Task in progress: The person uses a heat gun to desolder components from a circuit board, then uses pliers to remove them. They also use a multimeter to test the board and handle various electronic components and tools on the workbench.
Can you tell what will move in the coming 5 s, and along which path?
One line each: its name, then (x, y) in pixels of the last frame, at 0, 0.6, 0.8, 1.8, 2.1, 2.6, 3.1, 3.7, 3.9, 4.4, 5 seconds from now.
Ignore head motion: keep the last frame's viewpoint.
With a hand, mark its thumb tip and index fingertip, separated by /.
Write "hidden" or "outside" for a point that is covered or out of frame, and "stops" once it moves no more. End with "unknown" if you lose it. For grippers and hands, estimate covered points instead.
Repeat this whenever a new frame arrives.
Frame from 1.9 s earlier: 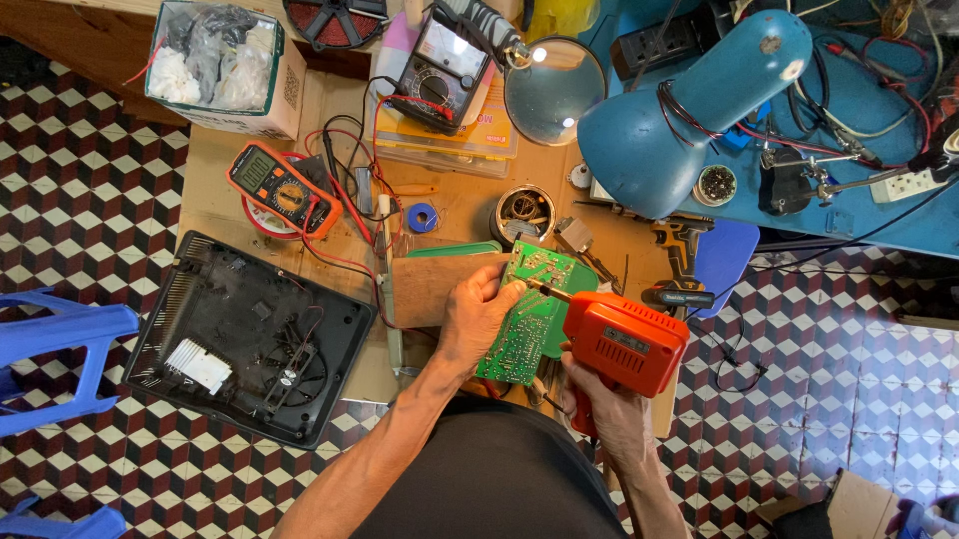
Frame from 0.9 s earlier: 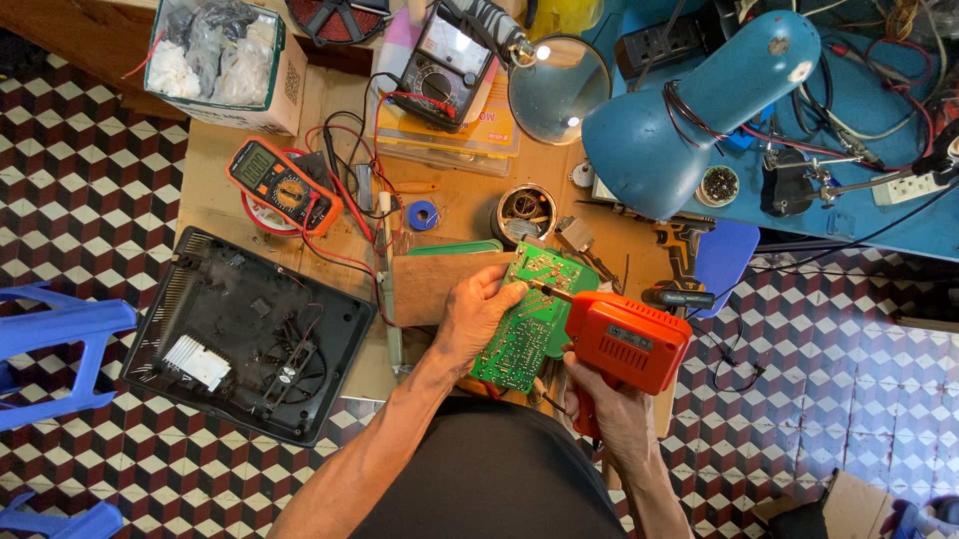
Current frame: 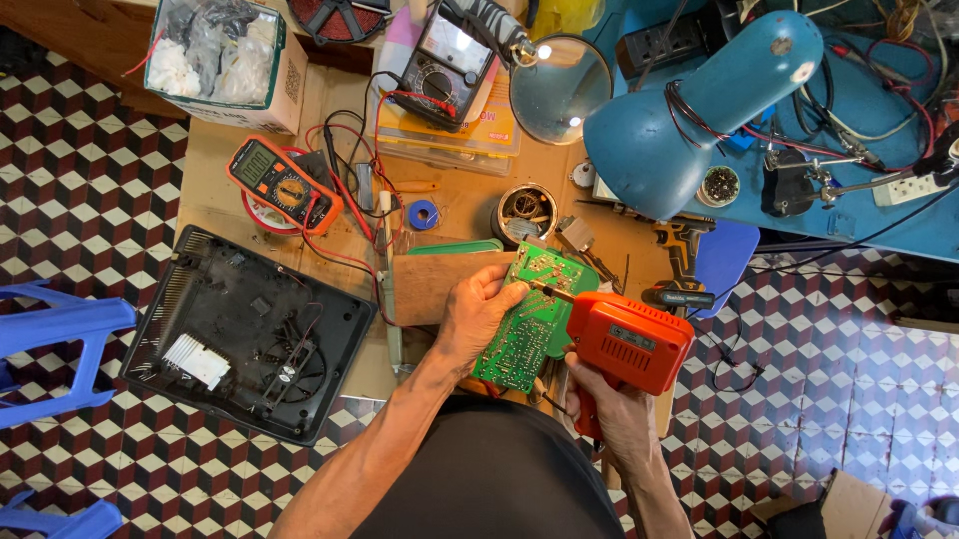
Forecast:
green circuit board: (526, 316) (526, 316) (526, 316) (529, 278) (548, 276) (552, 278) (549, 276) (538, 308) (523, 316) (514, 313) (524, 313)
orange soldering gun: (629, 343) (633, 342) (632, 341) (652, 349) (667, 360) (669, 364) (668, 363) (730, 341) (791, 299) (768, 258) (772, 278)
left hand: (521, 286)/(528, 268) (523, 286)/(529, 267) (522, 286)/(529, 268) (526, 288)/(520, 264) (528, 291)/(535, 261) (531, 292)/(539, 263) (531, 293)/(536, 264) (537, 276)/(547, 253) (529, 279)/(543, 261) (511, 272)/(524, 262) (518, 272)/(530, 263)
right hand: (574, 363)/(573, 365) (577, 362)/(577, 360) (576, 361)/(578, 358) (596, 369)/(591, 359) (607, 379)/(598, 365) (610, 380)/(605, 363) (609, 380)/(602, 364) (655, 344)/(654, 327) (719, 285)/(717, 289) (714, 252)/(710, 259) (713, 264)/(713, 269)

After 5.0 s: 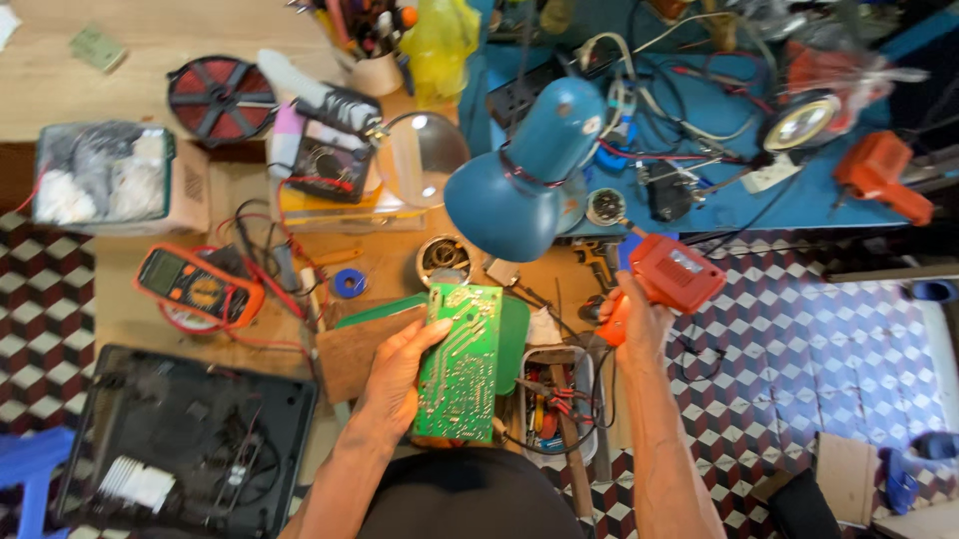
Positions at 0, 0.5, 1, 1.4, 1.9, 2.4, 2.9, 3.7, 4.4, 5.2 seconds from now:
green circuit board: (458, 362) (461, 357) (462, 356) (462, 357) (463, 356) (463, 355) (463, 355) (457, 337) (456, 331) (448, 337)
orange soldering gun: (674, 274) (609, 361) (580, 371) (582, 370) (580, 370) (583, 369) (578, 369) (576, 370) (573, 372) (663, 313)
left hand: (442, 326)/(455, 313) (442, 328)/(454, 314) (445, 326)/(453, 308) (447, 328)/(457, 307) (445, 327)/(455, 307) (445, 326)/(455, 308) (446, 326)/(452, 306) (444, 326)/(438, 303) (443, 327)/(434, 303) (434, 324)/(419, 297)
right hand: (622, 273)/(625, 277) (552, 383)/(551, 367) (528, 397)/(526, 385) (530, 399)/(532, 393) (527, 399)/(531, 391) (533, 399)/(534, 387) (526, 397)/(530, 385) (527, 397)/(531, 392) (524, 400)/(528, 394) (603, 319)/(602, 314)

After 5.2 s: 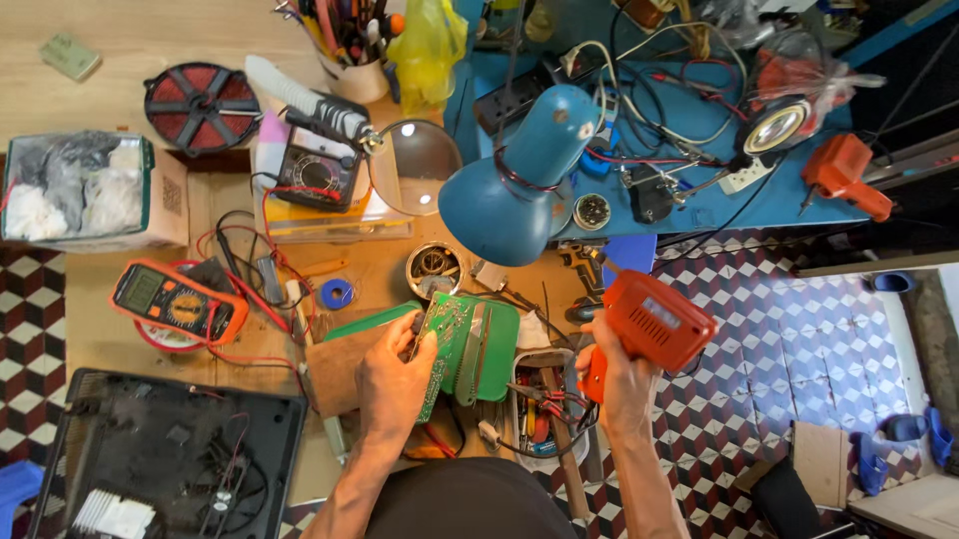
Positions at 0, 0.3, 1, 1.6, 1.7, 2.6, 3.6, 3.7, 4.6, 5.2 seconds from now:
green circuit board: (444, 347) (440, 361) (456, 369) (472, 366) (471, 366) (472, 372) stops
orange soldering gun: (658, 320) (656, 270) (669, 294) (582, 372) stops
left hand: (430, 334)/(414, 308) (433, 337)/(423, 312) (441, 339)/(456, 322) (460, 339)/(463, 313) (460, 338)/(463, 313) (460, 341)/(466, 317) stops
right hand: (599, 328)/(597, 322) (606, 274)/(605, 277) (612, 297)/(613, 301) (527, 399)/(523, 383) (527, 400)/(524, 384) (529, 402)/(528, 389) stops

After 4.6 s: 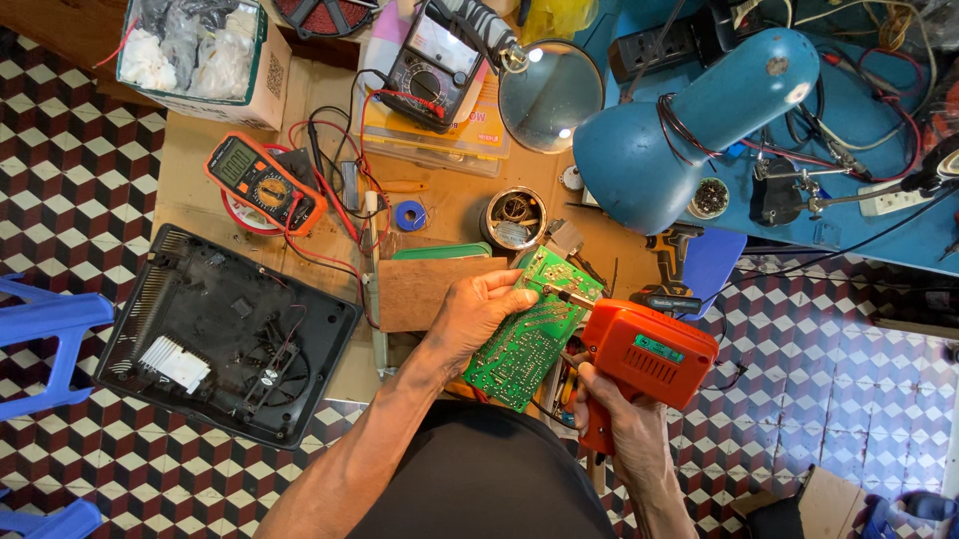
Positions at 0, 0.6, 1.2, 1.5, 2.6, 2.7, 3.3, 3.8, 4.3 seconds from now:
green circuit board: (533, 329) (533, 330) (532, 332) (530, 332) (477, 315) (471, 314) (467, 305) (478, 306) (500, 305)
orange soldering gun: (650, 353) (649, 355) (686, 370) (752, 397) (672, 316) (666, 329) (652, 366) (584, 311) (578, 307)
left hand: (532, 296)/(539, 274) (532, 298)/(541, 276) (533, 297)/(544, 279) (531, 296)/(544, 286) (470, 277)/(483, 264) (461, 279)/(473, 265) (454, 272)/(462, 255) (460, 276)/(466, 260) (481, 276)/(491, 261)
right hand: (591, 375)/(587, 363) (590, 374)/(588, 362) (616, 376)/(610, 353) (675, 382)/(687, 366) (676, 349)/(713, 325) (672, 356)/(704, 333) (655, 395)/(695, 375) (608, 336)/(615, 305) (596, 332)/(611, 294)

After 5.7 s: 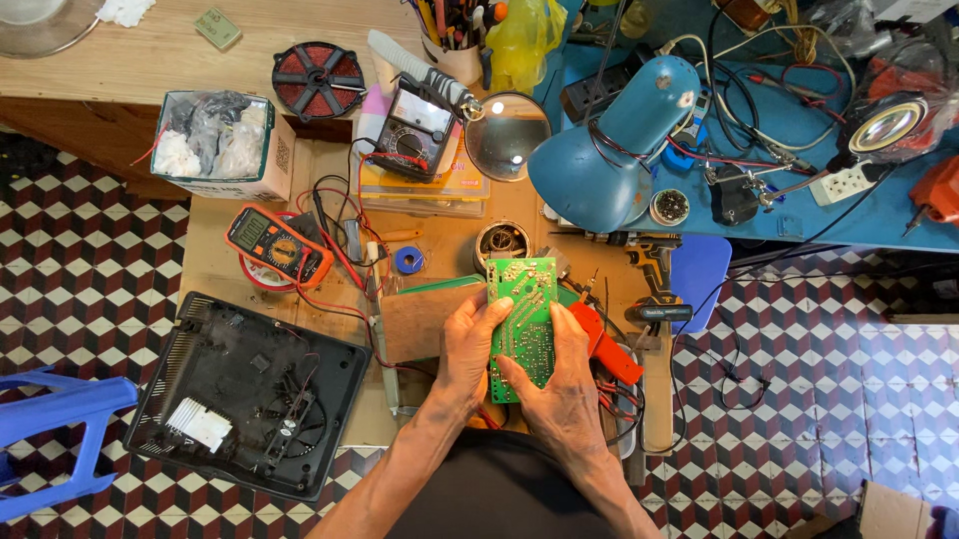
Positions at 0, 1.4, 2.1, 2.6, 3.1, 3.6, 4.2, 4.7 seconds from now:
green circuit board: (521, 328) (519, 305) (574, 298) (584, 303) (590, 305) (562, 294) (509, 310) (382, 328)
brown wooden board: (435, 322) (456, 321) (454, 319) (469, 320) stops
left hand: (505, 303)/(510, 286) (449, 295)/(451, 282) (385, 321)/(398, 328) (470, 338)/(474, 326) (467, 338)/(470, 329) (448, 336)/(449, 351) (332, 346)/(326, 335) (251, 423)/(251, 420)
right hand: (502, 364)/(556, 305) (523, 355)/(553, 308) (594, 348)/(580, 314) (601, 351)/(587, 319) (609, 354)/(588, 324) (587, 342)/(572, 308) (521, 369)/(559, 315) (423, 371)/(436, 306)

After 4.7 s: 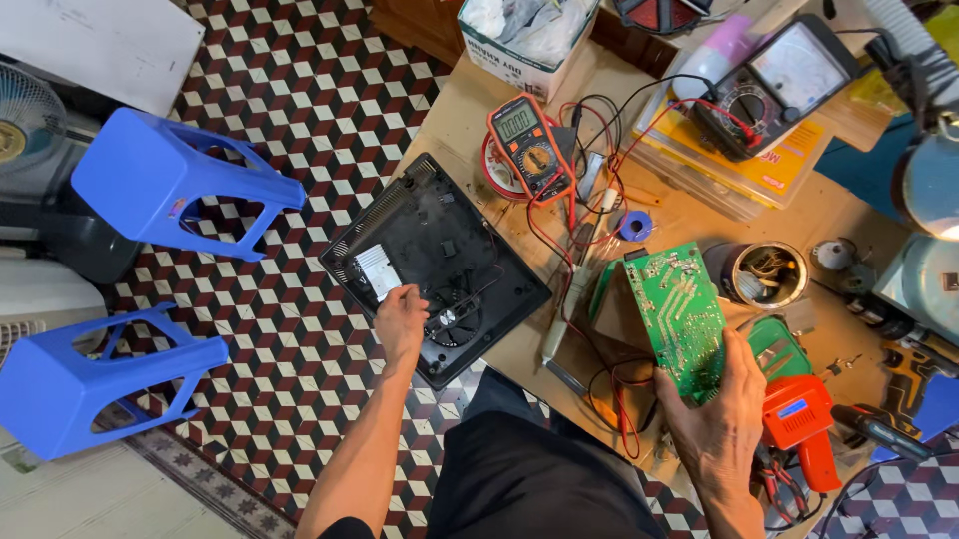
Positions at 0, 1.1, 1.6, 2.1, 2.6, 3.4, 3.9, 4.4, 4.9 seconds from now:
green circuit board: (682, 325) (716, 300) (748, 343) stops
small black electronic component: hidden (640, 263) (916, 358) (924, 374) (906, 391) (913, 393) (930, 395) (936, 429) (911, 421)
left hand: (418, 292)/(416, 287) (619, 262)/(636, 249) (905, 365)/(912, 316) (909, 374)/(919, 350) (899, 393)/(903, 372) (916, 404)/(919, 378) (936, 400)/(924, 365) (936, 443)/(934, 411) (902, 436)/(933, 416)
right hand: (661, 377)/(736, 331) (684, 361)/(761, 318) (923, 421)/(937, 405) (919, 413)/(941, 390) (899, 427)/(913, 415) (904, 431)/(925, 412) outside outside/(956, 418) (919, 433)/(893, 412)

